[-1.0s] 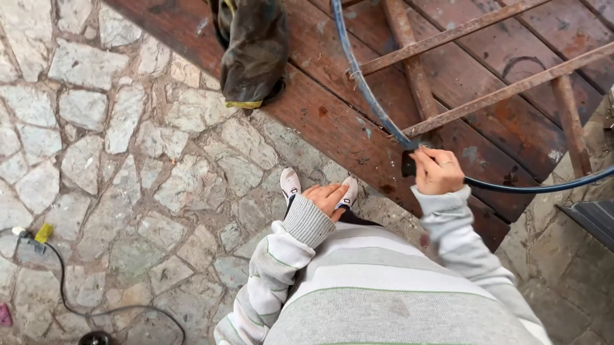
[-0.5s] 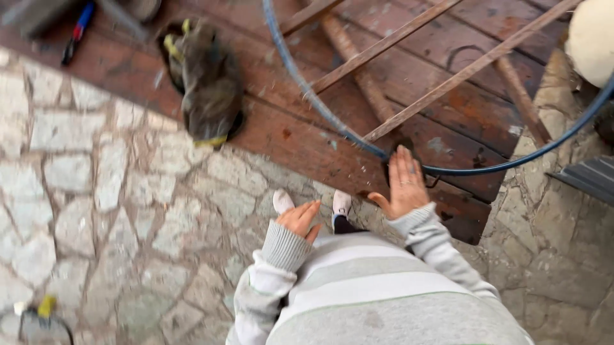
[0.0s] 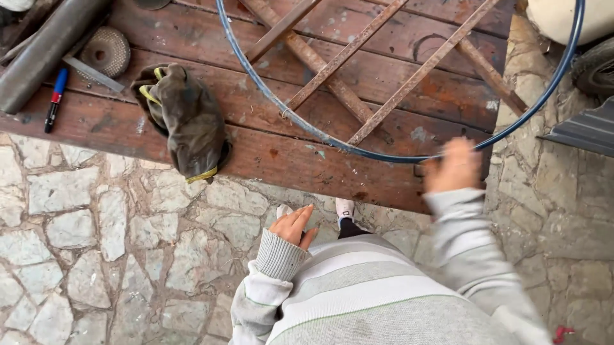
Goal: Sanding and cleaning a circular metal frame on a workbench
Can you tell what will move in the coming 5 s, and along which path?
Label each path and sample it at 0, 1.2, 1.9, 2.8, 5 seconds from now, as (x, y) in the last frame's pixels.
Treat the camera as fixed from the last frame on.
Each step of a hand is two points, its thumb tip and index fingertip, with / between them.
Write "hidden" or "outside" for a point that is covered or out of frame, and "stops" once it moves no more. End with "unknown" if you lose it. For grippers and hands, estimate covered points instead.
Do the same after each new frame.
dark sandpaper sheet: hidden (430, 146) (414, 151) (418, 149) (505, 176)
olive rag with yellow trim: (187, 120) (187, 120) (187, 120) (187, 120) (213, 157)
left hand: (314, 231)/(313, 207) (289, 219)/(291, 197) (281, 212)/(283, 191) (282, 214)/(282, 192) (226, 204)/(233, 190)
right hand: (409, 163)/(434, 142) (400, 137)/(446, 147) (391, 138)/(438, 151) (385, 135)/(433, 148) (509, 198)/(533, 178)

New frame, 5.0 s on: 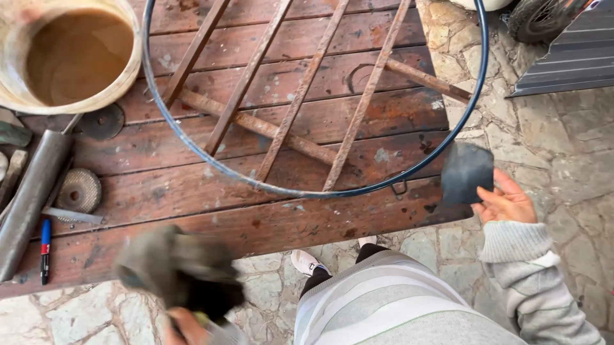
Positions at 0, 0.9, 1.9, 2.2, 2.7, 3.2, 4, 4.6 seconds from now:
dark sandpaper sheet: (467, 173) (552, 176) (528, 155) (536, 155) (510, 145) (347, 113) (121, 57) (41, 32)
olive rag with yellow trim: (182, 271) (465, 178) (435, 199) (404, 208) (348, 225) (205, 249) (164, 213) (176, 210)
left hand: (206, 314)/(212, 293) (480, 107)/(470, 93) (403, 175)/(400, 161) (356, 193)/(358, 184) (291, 217)/(298, 196) (154, 244)/(138, 233) (169, 209)/(168, 204) (175, 203)/(171, 198)
right hand: (479, 193)/(492, 167) (561, 192)/(575, 176) (542, 171)/(547, 151) (548, 169)/(554, 150) (533, 158)/(533, 132) (370, 117)/(355, 92) (143, 75)/(137, 72) (72, 36)/(54, 38)

